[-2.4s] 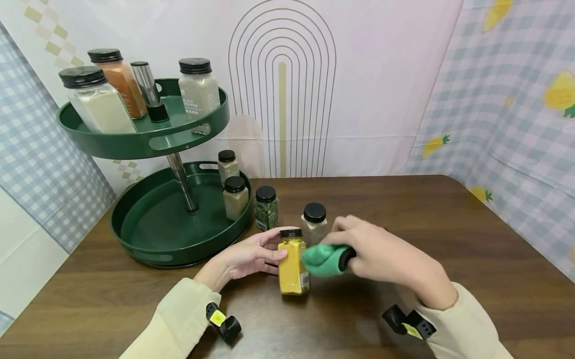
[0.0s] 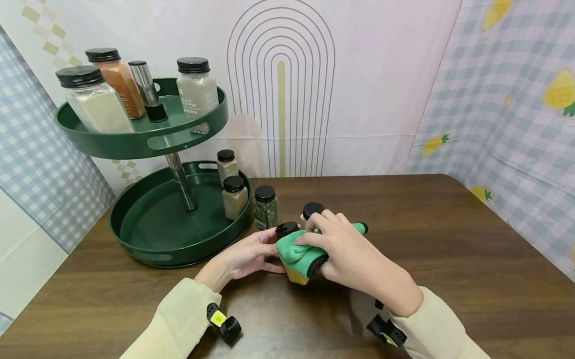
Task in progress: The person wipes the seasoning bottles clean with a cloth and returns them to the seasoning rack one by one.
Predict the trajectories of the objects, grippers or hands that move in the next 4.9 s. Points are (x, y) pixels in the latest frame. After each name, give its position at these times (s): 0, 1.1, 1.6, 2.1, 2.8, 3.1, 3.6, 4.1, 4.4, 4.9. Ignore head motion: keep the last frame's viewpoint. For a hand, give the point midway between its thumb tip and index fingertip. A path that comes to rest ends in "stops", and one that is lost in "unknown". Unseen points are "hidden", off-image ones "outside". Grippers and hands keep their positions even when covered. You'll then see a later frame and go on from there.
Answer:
green cloth with black trim: (303, 253) (314, 244) (307, 246) (309, 279) (312, 242) (303, 251) (302, 285) (319, 254) (314, 239) (316, 248)
right hand: (314, 250) (328, 237) (321, 241) (321, 267) (324, 237) (314, 247) (316, 277) (331, 249) (329, 234) (330, 243)

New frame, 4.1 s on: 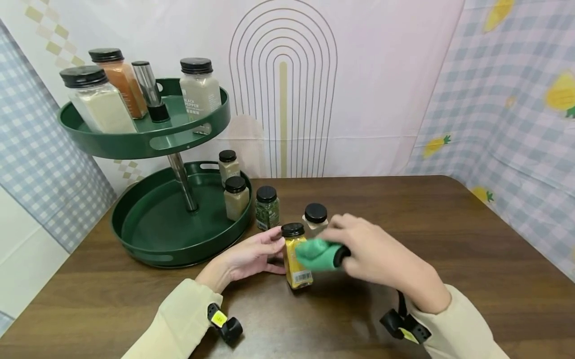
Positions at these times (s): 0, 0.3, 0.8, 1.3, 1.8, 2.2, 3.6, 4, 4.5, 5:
green cloth with black trim: (321, 255) (316, 240) (318, 249) (318, 281) (318, 257) (300, 257) (312, 251) (307, 266) (323, 292) (307, 247)
left hand: (291, 234) (294, 234) (292, 237) (291, 237) (292, 236) (287, 238) (286, 245) (287, 245) (288, 246) (291, 239)
right hand: (333, 250) (331, 235) (333, 244) (332, 271) (330, 249) (312, 252) (324, 246) (319, 257) (332, 281) (321, 241)

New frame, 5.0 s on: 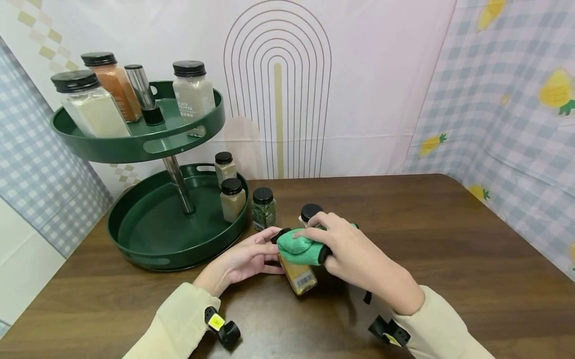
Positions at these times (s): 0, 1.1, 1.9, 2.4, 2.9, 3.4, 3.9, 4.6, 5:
yellow spice jar with black lid: (296, 267) (286, 258) (299, 273) (294, 260) (296, 268) (291, 265) (290, 253) (290, 259) (291, 262)
green cloth with black trim: (303, 248) (322, 255) (300, 251) (306, 274) (322, 300) (300, 251) (303, 276) (310, 264) (305, 246)
right hand: (317, 241) (333, 243) (310, 249) (318, 268) (330, 284) (316, 247) (316, 267) (320, 256) (317, 242)

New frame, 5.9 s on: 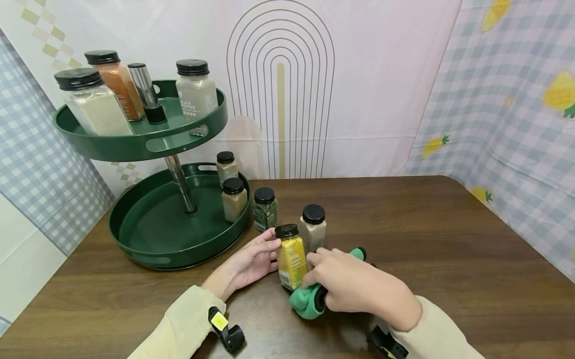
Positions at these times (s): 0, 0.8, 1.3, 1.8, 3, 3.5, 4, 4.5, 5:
green cloth with black trim: (308, 301) (309, 248) (311, 277) (313, 298) (313, 279) (316, 252) (311, 246) (309, 268) (317, 277)
right hand: (319, 288) (322, 244) (322, 268) (323, 285) (326, 271) (328, 246) (326, 240) (324, 261) (330, 267)

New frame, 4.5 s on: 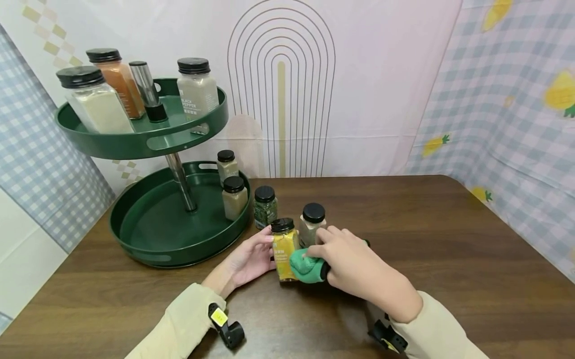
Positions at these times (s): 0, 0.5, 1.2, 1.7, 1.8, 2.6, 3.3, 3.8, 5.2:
yellow spice jar with black lid: (286, 250) (290, 252) (291, 264) (291, 254) (291, 254) (292, 263) (292, 258) (294, 267) (292, 255)
green cloth with black trim: (309, 266) (317, 275) (297, 250) (298, 286) (300, 293) (307, 255) (313, 296) (301, 248) (322, 257)
right hand: (324, 259) (330, 265) (306, 247) (308, 280) (310, 288) (317, 250) (325, 287) (315, 244) (332, 252)

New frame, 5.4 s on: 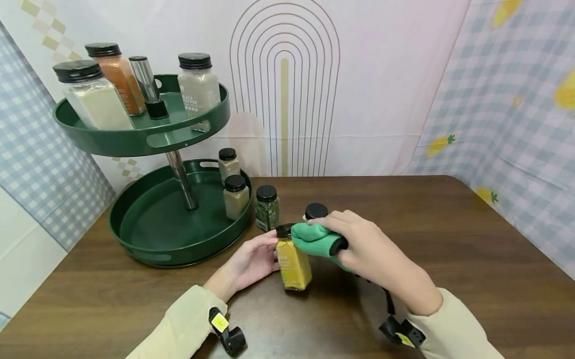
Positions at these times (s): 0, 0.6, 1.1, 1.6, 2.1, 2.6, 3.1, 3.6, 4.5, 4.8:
yellow spice jar with black lid: (294, 259) (290, 266) (283, 239) (282, 244) (287, 261) (286, 241) (285, 242) (285, 245) (293, 244) (294, 243)
green cloth with black trim: (317, 240) (296, 245) (301, 267) (313, 257) (300, 250) (305, 273) (312, 269) (315, 236) (332, 237) (340, 240)
left hand: (286, 235) (288, 232) (275, 224) (277, 227) (280, 232) (278, 227) (279, 226) (284, 233) stops
right hand: (327, 234) (305, 241) (314, 259) (323, 250) (312, 244) (319, 265) (326, 259) (324, 228) (348, 231) (353, 231)

